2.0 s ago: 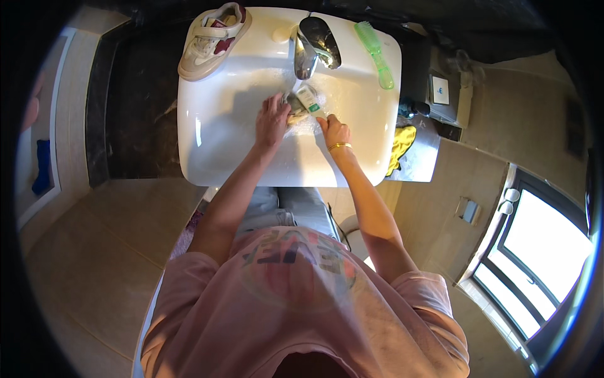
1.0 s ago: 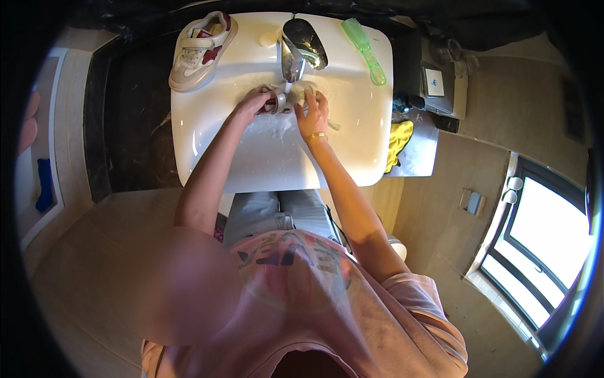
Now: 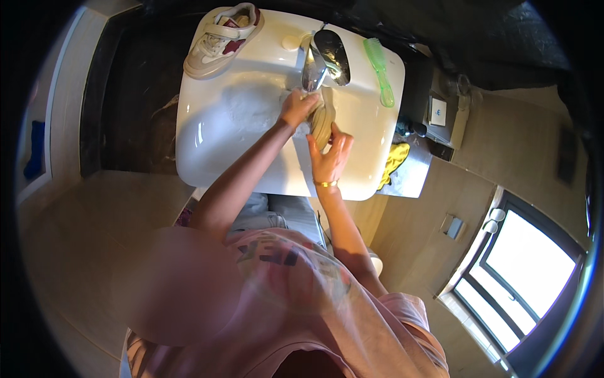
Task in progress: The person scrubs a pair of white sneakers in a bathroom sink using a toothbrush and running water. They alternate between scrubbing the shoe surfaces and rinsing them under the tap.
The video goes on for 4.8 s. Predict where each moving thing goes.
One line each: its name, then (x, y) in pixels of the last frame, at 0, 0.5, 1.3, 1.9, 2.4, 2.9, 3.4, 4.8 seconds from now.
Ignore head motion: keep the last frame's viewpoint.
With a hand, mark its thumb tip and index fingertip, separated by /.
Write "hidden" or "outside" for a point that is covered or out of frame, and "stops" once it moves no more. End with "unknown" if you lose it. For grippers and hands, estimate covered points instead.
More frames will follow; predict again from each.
white sneaker with maroon patches: (321, 118) (309, 134) (310, 129) (283, 100) (302, 111) (279, 104) (278, 103) (266, 105)
white scrubbing brush with green label: hidden hidden hidden (313, 116) (325, 122) (295, 109) (299, 125) (283, 127)
left hand: (315, 94)/(309, 95) (304, 98)/(312, 106) (305, 112)/(300, 102) (270, 107)/(272, 104) (288, 112)/(292, 107) (274, 111)/(284, 103) (278, 108)/(277, 102) (254, 96)/(276, 100)
right hand: (310, 137)/(333, 125) (336, 120)/(325, 125) (333, 114)/(312, 108) (319, 131)/(322, 128) (345, 138)/(349, 137) (290, 123)/(292, 116) (303, 127)/(297, 129) (295, 150)/(292, 137)

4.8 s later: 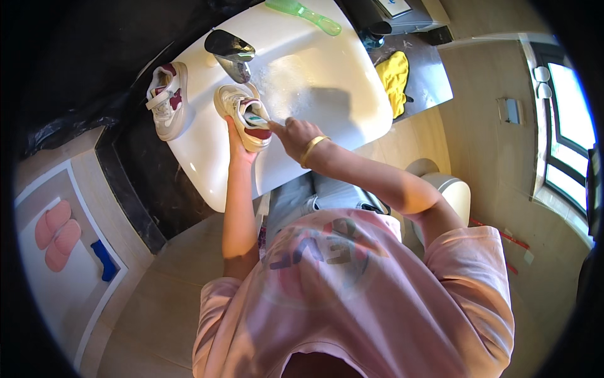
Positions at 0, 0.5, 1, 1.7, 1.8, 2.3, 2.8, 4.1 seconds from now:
white sneaker with maroon patches: (243, 115) (250, 114) (242, 111) (233, 106) (233, 110) (236, 112) (246, 107) (273, 90)
white scrubbing brush with green label: (263, 123) (288, 102) (313, 80) stops
left hand: (227, 117)/(249, 105) (230, 115)/(253, 105) (231, 115)/(247, 104) (252, 101)/(233, 110) (249, 107)/(231, 114) (249, 113)/(232, 117) (264, 113)/(234, 107) (243, 85)/(236, 82)
right hand: (284, 134)/(275, 125) (320, 103)/(300, 99) (279, 104)/(287, 84) (253, 85)/(261, 86) (259, 84)/(260, 91) (259, 90)/(263, 97) (258, 79)/(260, 90) (272, 81)/(278, 85)

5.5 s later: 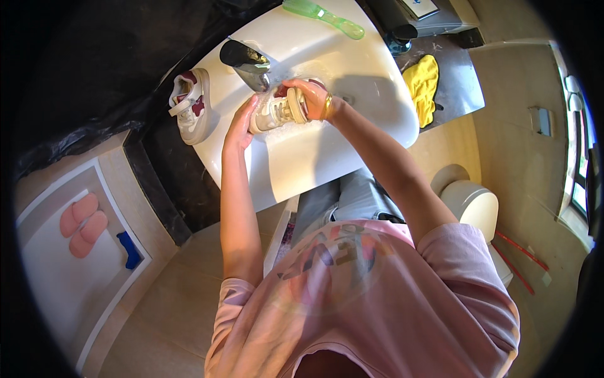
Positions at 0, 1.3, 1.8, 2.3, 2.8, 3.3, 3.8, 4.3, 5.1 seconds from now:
white sneaker with maroon patches: (285, 107) (275, 111) (274, 123) (282, 112) (283, 115) (282, 102) (281, 110) (281, 118) (281, 128)
left hand: (254, 96)/(265, 95) (255, 129)/(269, 119) (249, 135)/(257, 130) (281, 110)/(269, 96) (251, 113)/(235, 117) (269, 109)/(273, 120) (267, 111)/(264, 112) (270, 111)/(266, 100) (276, 108)/(274, 104)
right hand: (285, 84)/(277, 94) (267, 112)/(266, 100) (275, 118)/(281, 107) (276, 102)/(280, 104) (275, 109)/(277, 109) (275, 122)/(272, 118) (288, 89)/(290, 85) (283, 90)/(281, 84) (281, 103)/(285, 100)

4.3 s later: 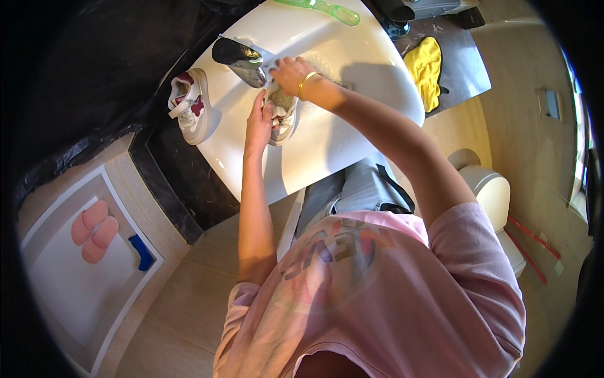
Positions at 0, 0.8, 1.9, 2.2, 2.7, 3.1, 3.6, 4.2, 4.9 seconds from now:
white sneaker with maroon patches: (282, 112) (283, 122) (287, 108) (288, 107) (288, 109) (287, 104) (314, 97) (297, 104) (282, 106)
white scrubbing brush with green label: (328, 84) (328, 84) (328, 84) (328, 84) (328, 84) (328, 84) (328, 84) (328, 84) (296, 84)
left hand: (270, 105)/(266, 95) (276, 102)/(274, 98) (257, 100)/(256, 91) (280, 122)/(279, 101) (283, 117)/(278, 112) (276, 106)/(275, 105) (286, 94)/(293, 90) (287, 93)/(285, 89) (274, 106)/(281, 103)
right hand: (282, 83)/(280, 77) (281, 96)/(285, 93) (289, 118)/(288, 116) (288, 117)/(285, 115) (300, 101)/(296, 90) (299, 95)/(297, 106) (307, 111)/(334, 89) (304, 99)/(302, 91) (307, 81)/(306, 78)

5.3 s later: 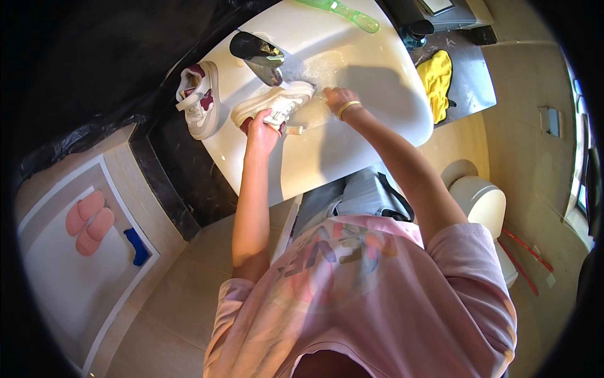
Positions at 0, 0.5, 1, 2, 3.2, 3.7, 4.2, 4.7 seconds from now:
white sneaker with maroon patches: (274, 106) (287, 105) (286, 105) (288, 103) (308, 101) (300, 106) (291, 104) (295, 98)
white scrubbing brush with green label: (321, 94) (316, 105) (308, 100) (321, 81) (339, 87) (328, 96) (322, 91) (291, 118)
left hand: (269, 108)/(274, 101) (268, 101)/(287, 92) (266, 100)/(292, 86) (251, 104)/(283, 88) (291, 83)/(290, 86) (283, 80)/(290, 83) (274, 99)/(281, 99) (266, 103)/(269, 102)
right hand: (332, 97)/(330, 96) (322, 116)/(328, 123) (314, 110)/(320, 115) (315, 101)/(322, 106) (326, 94)/(333, 103) (323, 91)/(318, 111) (305, 100)/(315, 95) (302, 136)/(297, 116)

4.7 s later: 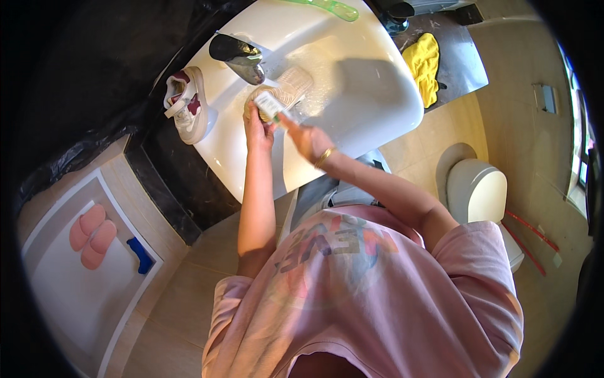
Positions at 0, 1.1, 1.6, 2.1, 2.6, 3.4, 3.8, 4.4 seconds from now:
white sneaker with maroon patches: (282, 94) (299, 86) (297, 95) (272, 98) (267, 101) (270, 97) (288, 90) (298, 93)
white scrubbing brush with green label: (278, 113) hidden (330, 82) stops
left hand: (253, 101)/(257, 99) (255, 88)/(271, 80) (260, 78)/(275, 76) (237, 90)/(231, 90) (248, 100)/(226, 95) (255, 100)/(238, 90) (268, 84)/(251, 79) (261, 82)/(264, 80)
right hand: (292, 130)/(284, 111) (334, 56)/(325, 65) (314, 117)/(323, 74) (299, 76)/(302, 85) (288, 72)/(295, 85) (287, 82)/(279, 84) (301, 81)/(295, 81) (298, 93)/(299, 88)

